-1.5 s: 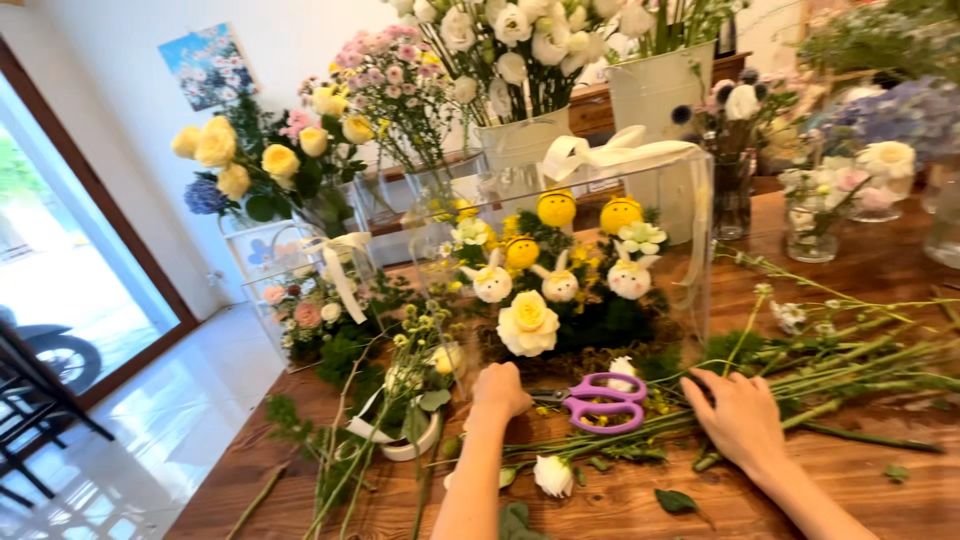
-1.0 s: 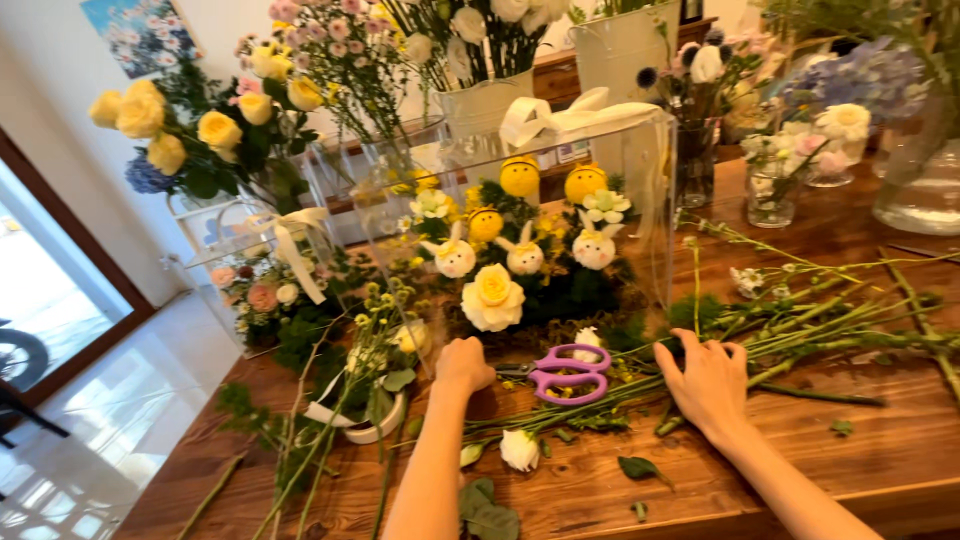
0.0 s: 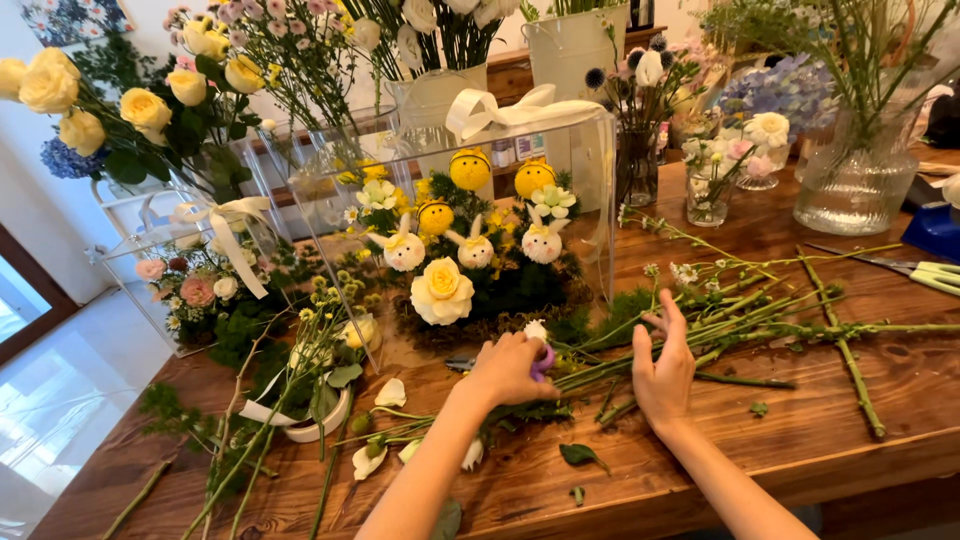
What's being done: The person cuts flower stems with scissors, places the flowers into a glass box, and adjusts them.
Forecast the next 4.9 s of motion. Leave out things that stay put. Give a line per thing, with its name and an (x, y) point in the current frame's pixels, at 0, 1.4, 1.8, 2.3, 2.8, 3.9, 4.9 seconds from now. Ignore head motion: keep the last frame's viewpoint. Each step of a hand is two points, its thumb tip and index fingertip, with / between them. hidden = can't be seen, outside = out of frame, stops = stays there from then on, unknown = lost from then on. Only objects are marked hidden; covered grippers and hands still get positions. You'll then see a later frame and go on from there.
purple-handled scissors: (528, 361) (466, 392) stops
short stem with a round green bud: hidden (418, 267) (424, 271) (426, 272) (430, 266) (398, 351) (422, 182)
left hand: (560, 396)/(540, 357) (419, 289)/(429, 292) (420, 288)/(427, 291) (424, 287)/(429, 285) (426, 281)/(433, 280) (390, 354)/(396, 346) (414, 167)/(422, 153)
right hand: (643, 327)/(666, 291) (620, 344)/(619, 312) (625, 341)/(623, 311) (620, 343)/(610, 332) (610, 350)/(598, 345) (507, 297)/(501, 297) (491, 246)/(479, 241)

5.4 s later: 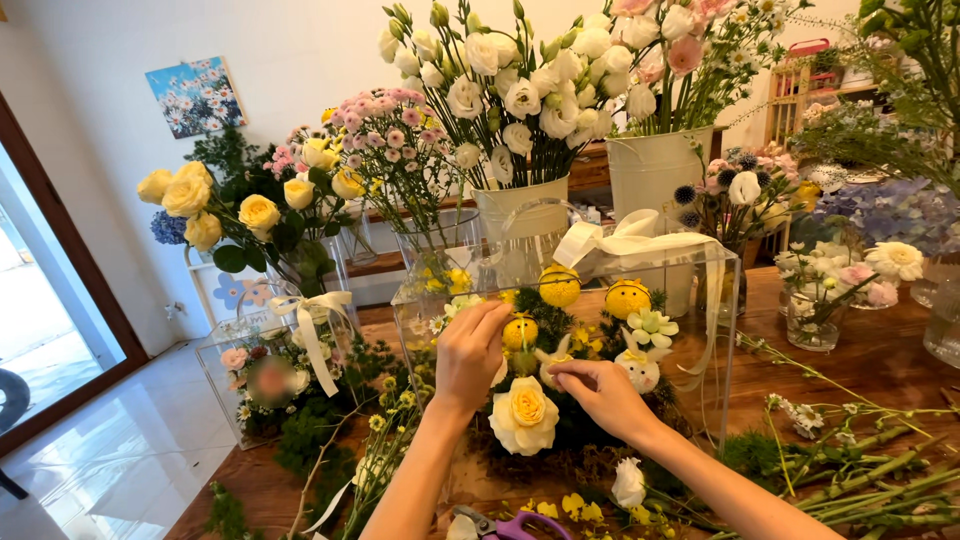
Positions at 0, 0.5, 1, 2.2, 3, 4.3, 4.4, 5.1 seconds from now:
short stem with a round green bud: (523, 360) (509, 310) (520, 314) (513, 309) hidden (508, 309) hidden hidden
left hand: (505, 316)/(511, 308) (495, 298)/(513, 287) (517, 288)/(519, 288) (510, 291)/(506, 292) (495, 295)/(494, 305) (491, 297)/(501, 289) (462, 336)/(487, 319) (480, 409)/(489, 395)
right hand: (560, 376)/(546, 369) (549, 361)/(533, 350) (527, 325)/(517, 321) (506, 312)/(512, 321) (540, 369)/(529, 364) (505, 289)/(495, 273) (504, 287)/(494, 272) (507, 281)/(495, 265)

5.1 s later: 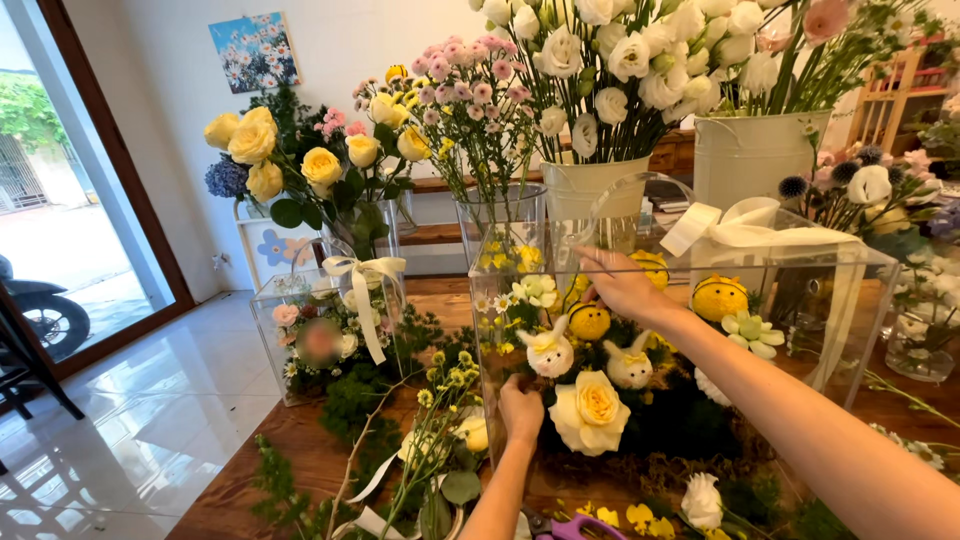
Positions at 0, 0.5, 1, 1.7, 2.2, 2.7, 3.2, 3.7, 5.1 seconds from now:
left hand: (529, 392)/(539, 379) (544, 375)/(544, 374) (553, 381)/(550, 390) (547, 375)/(543, 378) (561, 367)/(548, 359) (557, 367)/(548, 362) (555, 369)/(552, 369) stops
right hand: (582, 262)/(568, 244) (583, 264)/(569, 239) (586, 262)/(572, 243) (581, 264)/(567, 249) (574, 272)/(575, 265) (565, 270)/(569, 271) (589, 293)/(582, 280) (626, 330)/(613, 315) (626, 323)/(613, 309)

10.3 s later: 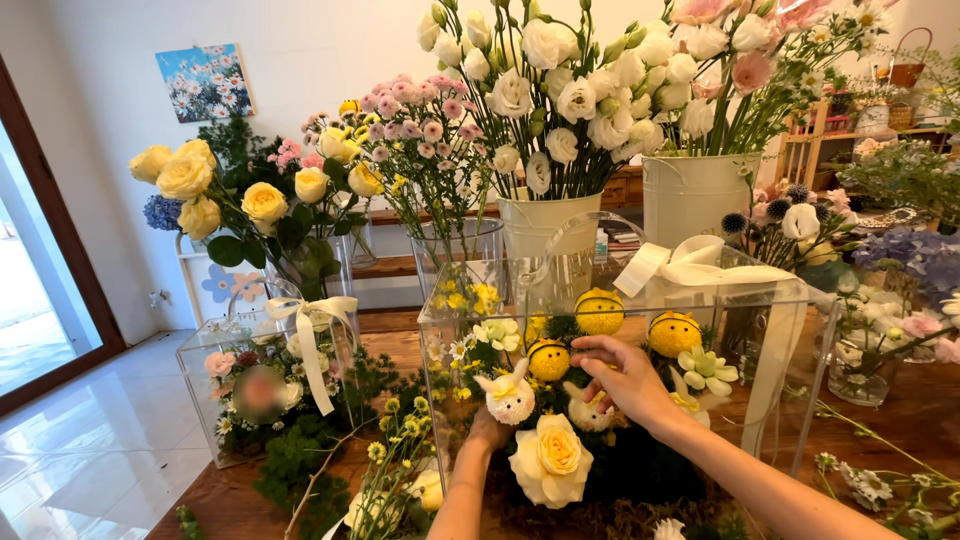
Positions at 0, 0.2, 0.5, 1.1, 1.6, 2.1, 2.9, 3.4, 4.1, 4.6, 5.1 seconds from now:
left hand: (515, 413)/(516, 408) (515, 411)/(516, 406) (517, 411)/(515, 407) (518, 412)/(515, 412) (518, 412)/(514, 412) (518, 416)/(514, 413) (519, 408)/(518, 407) (512, 410)/(513, 408) (486, 447)/(482, 433) (418, 415)/(418, 402) (451, 442)/(452, 428)
right hand: (589, 363)/(573, 346) (590, 362)/(574, 346) (592, 360)/(577, 344) (591, 357)/(579, 343) (589, 355)/(576, 341) (588, 354)/(576, 340) (596, 356)/(580, 339) (601, 355)/(587, 341) (728, 480)/(683, 437) outside outside

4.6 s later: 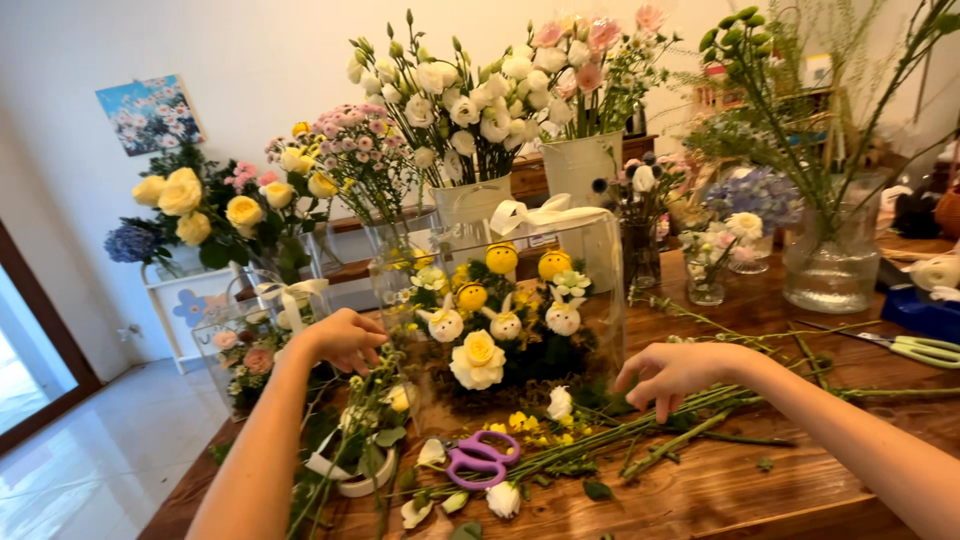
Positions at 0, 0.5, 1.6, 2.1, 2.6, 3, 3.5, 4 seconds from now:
thin green sprig: hidden hidden hidden hidden hidden (686, 330) (511, 362) (511, 350)
left hand: (384, 338)/(384, 334) (407, 345)/(409, 343) (504, 445)/(469, 440) (508, 428)/(479, 431) (512, 421)/(486, 425) (498, 419)/(473, 407) (508, 338)/(507, 347) (505, 327)/(504, 325)
right hand: (628, 400)/(619, 394) (580, 399)/(573, 394) (697, 468)/(695, 430) (684, 451)/(686, 430) (672, 378)/(685, 396) (695, 326)/(688, 322) (516, 373)/(509, 378) (521, 372)/(516, 370)

